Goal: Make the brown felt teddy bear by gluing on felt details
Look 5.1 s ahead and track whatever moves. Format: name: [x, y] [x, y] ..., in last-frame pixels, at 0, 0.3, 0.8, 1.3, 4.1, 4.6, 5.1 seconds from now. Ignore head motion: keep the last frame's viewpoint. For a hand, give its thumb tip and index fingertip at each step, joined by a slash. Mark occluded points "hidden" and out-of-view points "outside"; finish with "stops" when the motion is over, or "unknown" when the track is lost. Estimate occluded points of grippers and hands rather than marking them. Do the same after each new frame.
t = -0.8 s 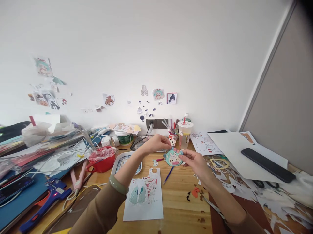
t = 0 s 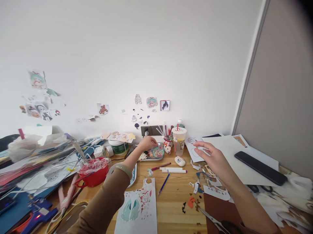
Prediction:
teal-haired cartoon character cutout: [157, 152] [160, 152] [165, 153] [168, 153] stops
right hand: [196, 148]/[193, 145] [203, 146]/[199, 144] stops

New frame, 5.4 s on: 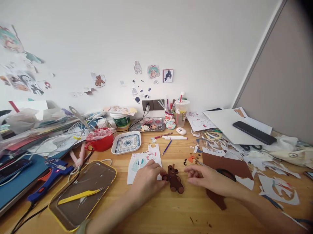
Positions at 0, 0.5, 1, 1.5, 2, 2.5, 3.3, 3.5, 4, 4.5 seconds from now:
brown felt teddy bear: [174, 180] [176, 170] [176, 176] stops
left hand: [165, 181]/[166, 178] [168, 169]/[170, 167] [167, 176]/[170, 173] [165, 164]/[168, 167] [167, 170]/[175, 171] [170, 174]/[176, 172] [174, 174]/[176, 173] [170, 172]/[175, 173] [165, 168]/[169, 170] [164, 167]/[167, 169]
right hand: [188, 180]/[184, 173] [185, 164]/[180, 162] [186, 162]/[182, 163] [187, 165]/[179, 167] [187, 168]/[177, 171] [186, 168]/[178, 171] [185, 168]/[178, 168] stops

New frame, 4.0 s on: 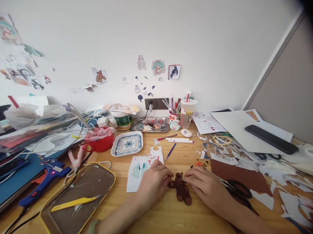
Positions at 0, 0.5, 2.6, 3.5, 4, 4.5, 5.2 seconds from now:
blue hot glue gun: [50, 175] [50, 175] [35, 108] [228, 123] [224, 129] [201, 138] [143, 137]
left hand: [169, 176]/[174, 179] [168, 175]/[171, 177] [66, 161]/[66, 153] [171, 176]/[174, 178] [177, 178]/[174, 182] [176, 166]/[176, 162] [153, 152]/[146, 150]
right hand: [192, 180]/[183, 180] [194, 178]/[183, 178] [192, 177]/[185, 162] [209, 129]/[209, 126] [208, 135]/[208, 132] [192, 147]/[189, 143] [211, 170]/[203, 163]

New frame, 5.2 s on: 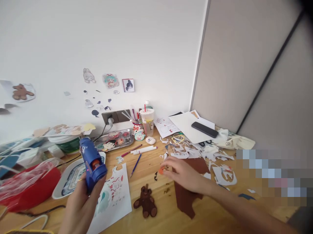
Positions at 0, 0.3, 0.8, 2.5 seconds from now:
blue hot glue gun: [92, 162] [96, 163] [98, 165] [124, 168]
left hand: [106, 176]/[101, 175] [109, 178]/[102, 178] [109, 178]/[103, 176] [117, 188]/[118, 181]
right hand: [165, 172]/[160, 168] [202, 173]/[196, 159] [202, 160]/[197, 155] [150, 125]/[153, 121]

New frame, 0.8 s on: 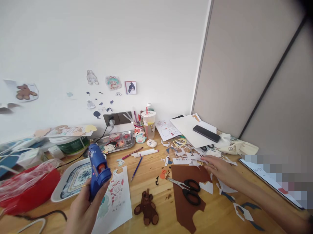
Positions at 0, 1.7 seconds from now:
blue hot glue gun: [98, 168] [124, 171]
left hand: [109, 182]/[103, 179] [117, 193]/[118, 185]
right hand: [205, 165]/[199, 159] [151, 127]/[154, 124]

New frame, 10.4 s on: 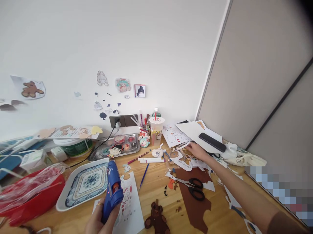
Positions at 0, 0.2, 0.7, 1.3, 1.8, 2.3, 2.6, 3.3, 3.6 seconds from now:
blue hot glue gun: hidden [114, 187] [115, 186] [116, 184] [118, 186] [119, 185] [119, 185] [142, 169] [140, 157]
yellow craft tweezers: hidden hidden hidden [203, 130] [182, 153] [190, 143] [187, 153] [157, 171] [180, 153]
right hand: [188, 148]/[188, 146] [187, 151]/[187, 148] [193, 139]/[193, 138] [198, 126]/[194, 124] [184, 149]/[180, 151] [192, 142]/[189, 141] [188, 146]/[184, 145] [162, 162]/[159, 160] [186, 146]/[182, 143]

